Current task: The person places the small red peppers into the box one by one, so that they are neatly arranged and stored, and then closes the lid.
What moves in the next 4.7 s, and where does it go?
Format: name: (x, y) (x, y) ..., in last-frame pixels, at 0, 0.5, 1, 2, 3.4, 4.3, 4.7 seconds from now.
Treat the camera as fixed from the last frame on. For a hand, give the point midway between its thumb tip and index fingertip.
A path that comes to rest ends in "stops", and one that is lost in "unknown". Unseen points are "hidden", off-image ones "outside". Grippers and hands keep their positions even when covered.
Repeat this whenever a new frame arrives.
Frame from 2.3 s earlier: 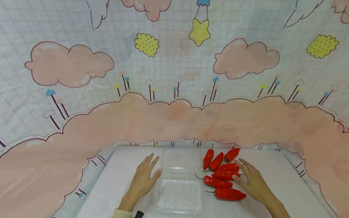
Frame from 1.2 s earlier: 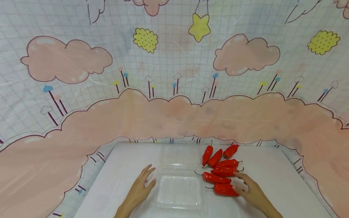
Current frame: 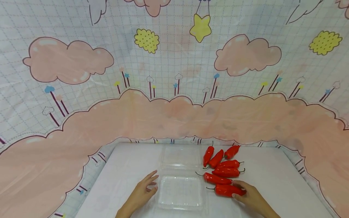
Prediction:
plump red pepper with straight stem: (229, 191) (229, 192) (229, 192) (238, 185) (222, 179) (209, 178) (203, 177)
right hand: (227, 190) (227, 192) (227, 192) (235, 185) (220, 179) (207, 178) (201, 177)

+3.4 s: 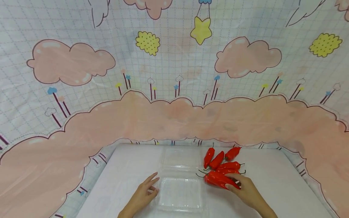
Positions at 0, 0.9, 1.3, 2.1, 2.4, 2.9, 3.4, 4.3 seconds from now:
plump red pepper with straight stem: (222, 180) (209, 179) (203, 178) (191, 175) (186, 175) (184, 176) (183, 178) (183, 180)
right hand: (221, 181) (207, 179) (202, 178) (189, 175) (186, 175) (182, 176) stops

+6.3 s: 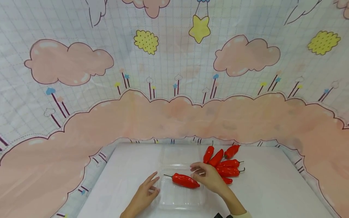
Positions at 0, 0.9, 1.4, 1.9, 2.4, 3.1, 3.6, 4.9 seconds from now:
right hand: (187, 171) (196, 173) (200, 175) (208, 173) (214, 173) (216, 174) (218, 175) (216, 182)

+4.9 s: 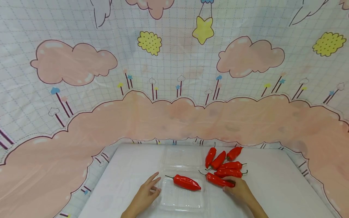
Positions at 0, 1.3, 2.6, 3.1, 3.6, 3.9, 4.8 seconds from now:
long red pepper with curved stem: (220, 181) (223, 180) (229, 171) (226, 170) (217, 174) (213, 175) (203, 181)
right hand: (219, 184) (224, 181) (232, 172) (227, 171) (219, 175) (214, 176) (204, 182)

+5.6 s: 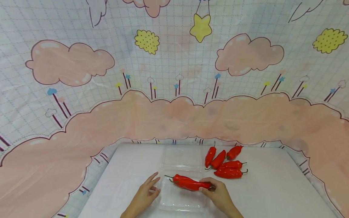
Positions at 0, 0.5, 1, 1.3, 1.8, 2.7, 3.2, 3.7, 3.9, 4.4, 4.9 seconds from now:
long red pepper with curved stem: (194, 185) (190, 186) (189, 186) (187, 186) (183, 186) (183, 187) (182, 188) (183, 191) stops
right hand: (195, 185) (190, 185) (189, 185) (186, 185) (183, 186) (183, 188) (183, 189) (183, 188) (184, 187) (189, 180) (194, 174)

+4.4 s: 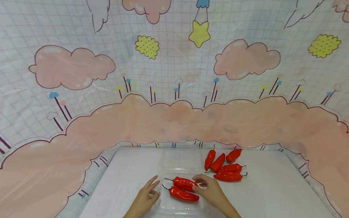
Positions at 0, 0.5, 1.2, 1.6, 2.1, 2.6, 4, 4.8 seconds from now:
right hand: (188, 183) (194, 177) (205, 177) (213, 176) (224, 170) (231, 167) (234, 171) (231, 176)

